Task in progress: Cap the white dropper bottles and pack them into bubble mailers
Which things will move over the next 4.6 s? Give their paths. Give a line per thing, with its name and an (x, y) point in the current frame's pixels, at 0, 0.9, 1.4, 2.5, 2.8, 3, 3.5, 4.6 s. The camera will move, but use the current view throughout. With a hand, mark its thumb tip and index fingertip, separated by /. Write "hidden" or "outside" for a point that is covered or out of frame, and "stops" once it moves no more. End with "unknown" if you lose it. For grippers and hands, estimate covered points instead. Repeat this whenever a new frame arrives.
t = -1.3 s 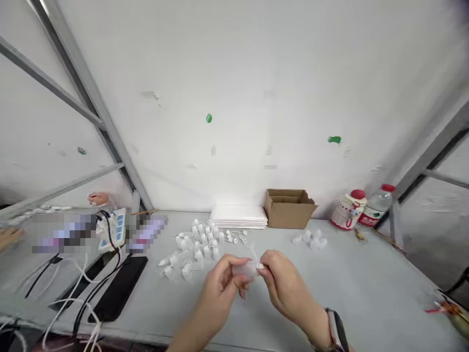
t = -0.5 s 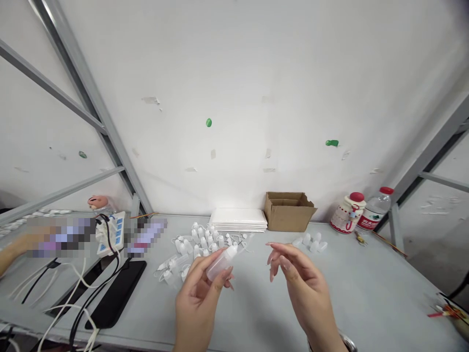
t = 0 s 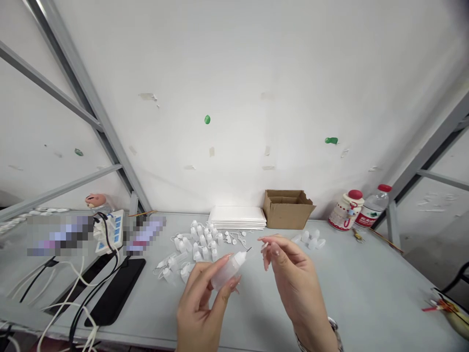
translucent white dropper bottle: (228, 271) (236, 281) (236, 280) (240, 277) (234, 276) (226, 273) (211, 269) (225, 269)
left hand: (233, 278)/(230, 259) (238, 288)/(237, 266) (238, 289)/(237, 266) (239, 289)/(239, 266) (240, 284)/(242, 274) (220, 288)/(217, 273) (212, 272)/(213, 268) (219, 275)/(224, 267)
right hand: (273, 244)/(264, 242) (264, 248)/(260, 261) (267, 246)/(260, 261) (258, 252)/(258, 268) (233, 260)/(230, 269) (218, 259)/(218, 267) (218, 261)/(215, 258) (261, 266)/(256, 269)

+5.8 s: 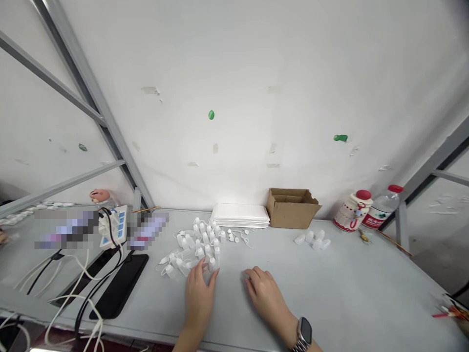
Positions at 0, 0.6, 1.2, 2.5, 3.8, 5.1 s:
translucent white dropper bottle: (317, 242) (317, 242) (318, 242) (268, 266) (265, 272) (264, 272)
thin white tether with ring and tip cover: hidden hidden hidden (243, 243) (260, 257) (248, 255)
left hand: (215, 269)/(206, 258) (248, 273)/(250, 263) (240, 271)/(247, 263) (243, 245)/(244, 247) (265, 264)/(260, 251) (256, 264)/(265, 254)
right hand: (250, 276)/(244, 279) (318, 241)/(328, 239) (314, 239)/(316, 243) (262, 266)/(260, 268) (258, 272)/(255, 271) (265, 281)/(263, 267)

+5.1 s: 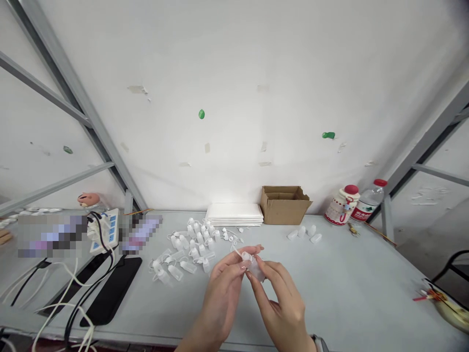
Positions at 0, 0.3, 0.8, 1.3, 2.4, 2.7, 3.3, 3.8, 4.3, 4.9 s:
translucent white dropper bottle: (254, 268) (255, 269) (253, 271) (253, 275) (249, 271) (247, 271) (249, 271) (249, 272) (247, 274) (244, 275)
thin white tether with ring and tip cover: (239, 252) (244, 252) (244, 246) (244, 247) (245, 245) (250, 246) (259, 259) (254, 272) (250, 285) (242, 285)
left hand: (247, 261)/(255, 251) (245, 261)/(257, 253) (243, 263)/(255, 255) (244, 264)/(258, 259) (239, 263)/(257, 254) (243, 262)/(256, 260) (249, 267)/(256, 262) (240, 265)/(258, 257) (237, 268)/(253, 266) (248, 277)/(258, 267)
right hand: (256, 277)/(253, 263) (252, 276)/(250, 272) (255, 274)/(251, 288) (256, 277)/(251, 292) (250, 277)/(244, 285) (244, 280)/(240, 272) (248, 282)/(246, 267) (243, 283)/(245, 278) stops

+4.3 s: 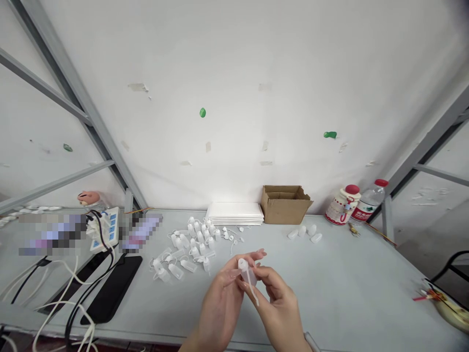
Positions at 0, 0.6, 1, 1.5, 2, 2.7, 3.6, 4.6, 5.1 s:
translucent white dropper bottle: (248, 273) (245, 274) (250, 270) (249, 271) (248, 279) (209, 268) (227, 271) (233, 268) (236, 272)
thin white tether with ring and tip cover: (251, 285) (243, 284) (264, 259) (260, 263) (259, 256) hidden (246, 253) (232, 245) (224, 278)
white needle-tip screw cap: hidden hidden hidden hidden (241, 229) (241, 229) (242, 236) (243, 256) (237, 265)
left hand: (238, 267)/(254, 265) (249, 276)/(259, 266) (241, 266)/(254, 251) (242, 263)/(257, 256) (242, 267)/(255, 258) (210, 261)/(214, 248) (235, 272)/(229, 258) (232, 269)/(230, 265) (234, 275)/(230, 277)
right hand: (244, 282)/(244, 276) (246, 283)/(243, 276) (247, 281)/(240, 280) (246, 282)/(240, 278) (253, 284)/(246, 298) (249, 236)/(246, 239) (245, 236)/(242, 238) (248, 255)/(244, 252) (245, 260)/(241, 257)

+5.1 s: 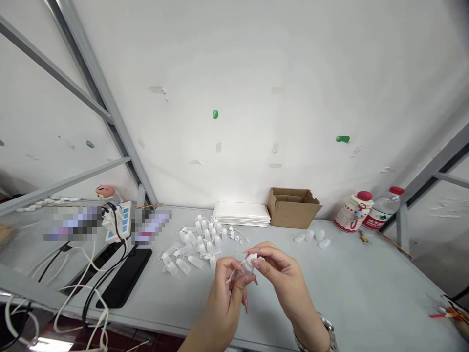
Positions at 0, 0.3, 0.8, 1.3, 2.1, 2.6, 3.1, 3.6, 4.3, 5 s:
translucent white dropper bottle: (244, 270) (245, 270) (245, 269) (245, 271) (252, 265) (251, 264) (234, 259) (244, 266) stops
thin white tether with ring and tip cover: (232, 275) (232, 271) (266, 268) (248, 253) (258, 265) (270, 263) (261, 247) (273, 260) stops
white needle-tip screw cap: (252, 259) (254, 263) (258, 264) (256, 266) (262, 263) (260, 261) (244, 250) (256, 258) stops
left hand: (242, 272)/(237, 274) (241, 270)/(237, 274) (251, 274)/(250, 247) (242, 278)/(252, 258) (242, 271)/(258, 257) (243, 271)/(254, 258) (231, 267)/(233, 247) (238, 276)/(242, 254) stops
right hand: (254, 258)/(250, 255) (256, 263)/(251, 258) (257, 266)/(256, 264) (258, 266)/(257, 271) (261, 250)/(264, 273) (258, 252)/(264, 278) (281, 242)/(270, 235) (271, 241)/(267, 252) (270, 241)/(264, 248) (271, 244)/(265, 253)

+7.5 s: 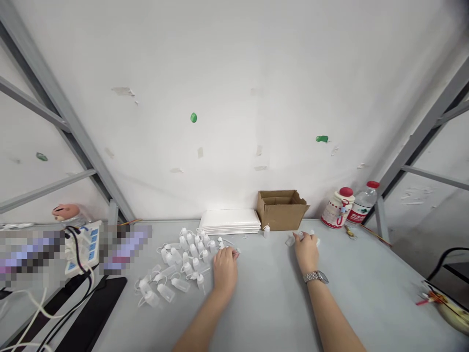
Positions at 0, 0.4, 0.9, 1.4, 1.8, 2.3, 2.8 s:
translucent white dropper bottle: (299, 236) (266, 245) (241, 256) (241, 255) (241, 251) (240, 195) (234, 192)
thin white tether with ring and tip cover: (236, 251) (246, 254) (242, 241) (236, 248) (235, 247) (246, 212) (236, 213)
left hand: (234, 255)/(237, 255) (241, 247)/(242, 248) (237, 248)/(237, 246) (236, 249)/(237, 247) (235, 244)/(237, 243) (233, 220)/(235, 217) (230, 220)/(234, 212)
right hand: (296, 232)/(299, 233) (265, 239)/(264, 246) (239, 256)/(240, 264) (238, 258)/(234, 256) (240, 255)/(237, 248) (250, 234)/(241, 216) (242, 230)/(235, 218)

